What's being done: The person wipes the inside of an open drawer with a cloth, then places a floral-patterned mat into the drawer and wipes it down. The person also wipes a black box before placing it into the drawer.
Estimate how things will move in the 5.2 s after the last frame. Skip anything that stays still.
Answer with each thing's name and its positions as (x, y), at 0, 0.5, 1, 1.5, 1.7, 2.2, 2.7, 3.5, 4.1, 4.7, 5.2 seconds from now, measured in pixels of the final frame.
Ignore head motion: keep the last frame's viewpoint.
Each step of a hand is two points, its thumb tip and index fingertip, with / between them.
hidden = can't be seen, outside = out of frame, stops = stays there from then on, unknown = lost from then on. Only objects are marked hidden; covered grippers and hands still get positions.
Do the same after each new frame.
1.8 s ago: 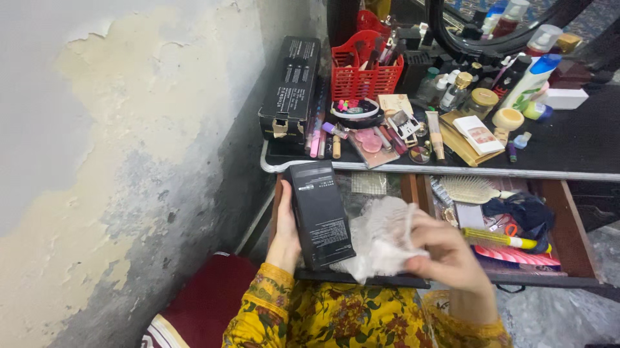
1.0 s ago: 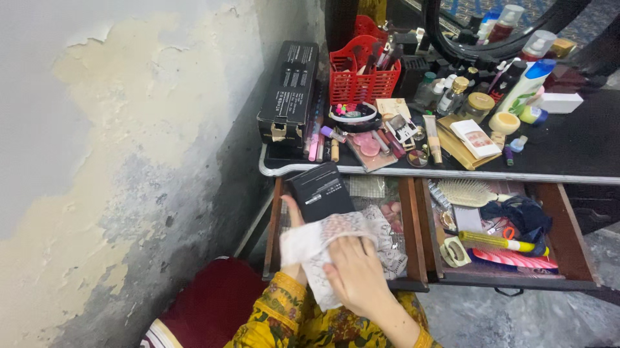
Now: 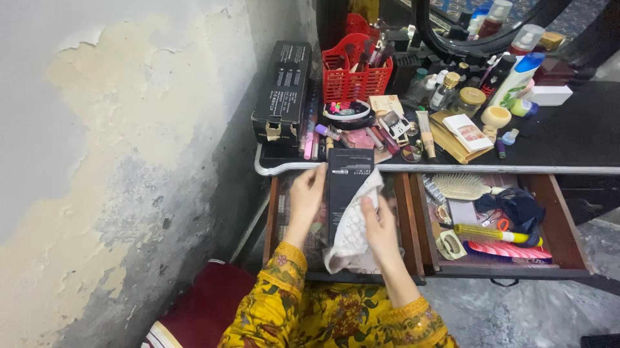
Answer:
black rectangular box: (349, 191) (321, 192) (346, 242) (354, 193) (355, 233) (354, 210) (324, 229) (317, 181) (311, 182) stops
white mesh cloth: (356, 227) (346, 231) (367, 200) (362, 236) (388, 199) (376, 267) (373, 285) (375, 282) (391, 234) (343, 229) (325, 231)
left hand: (322, 165)/(323, 168) (299, 168)/(322, 168) (334, 202)/(344, 200) (351, 196)/(333, 170) (349, 212)/(339, 188) (352, 210)/(327, 180) (316, 222)/(318, 219) (315, 188)/(297, 207) (371, 234)/(363, 206) (347, 193)/(338, 177) (328, 205)/(317, 188)
right hand: (366, 201)/(359, 196) (370, 225)/(362, 209) (351, 208)/(350, 190) (359, 225)/(370, 207) (383, 196)/(385, 182) (376, 215)/(360, 205) (397, 275)/(386, 270) (406, 275)/(400, 268) (406, 238)/(394, 228) (467, 140)/(492, 134) (467, 159)/(497, 144)

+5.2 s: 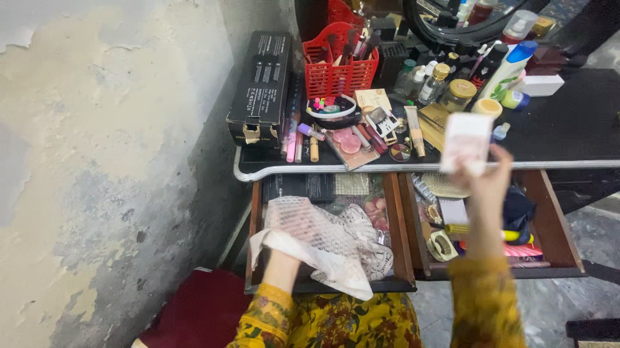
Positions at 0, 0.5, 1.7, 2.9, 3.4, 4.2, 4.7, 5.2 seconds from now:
white mesh cloth: (310, 242) (333, 227) (323, 220) (329, 217) (330, 223) (289, 227) stops
small white box with pink print: (466, 144) (346, 200) (328, 207) (333, 193) (334, 202) (337, 223) (353, 197) (354, 185)
crumpled patterned cloth: (369, 242) (369, 242) (369, 242) (369, 242) (369, 242) (323, 265) (321, 255) (321, 255)
left hand: (312, 213)/(300, 195) (337, 216)/(327, 202) (323, 213)/(316, 197) (330, 206)/(327, 199) (315, 219)/(317, 215) (279, 225)/(281, 227) stops
right hand: (459, 162)/(489, 144) (355, 235)/(364, 209) (340, 218)/(349, 189) (357, 212)/(346, 195) (333, 222)/(338, 197) (342, 232)/(346, 224) (365, 215)/(352, 193) (364, 209)/(356, 186)

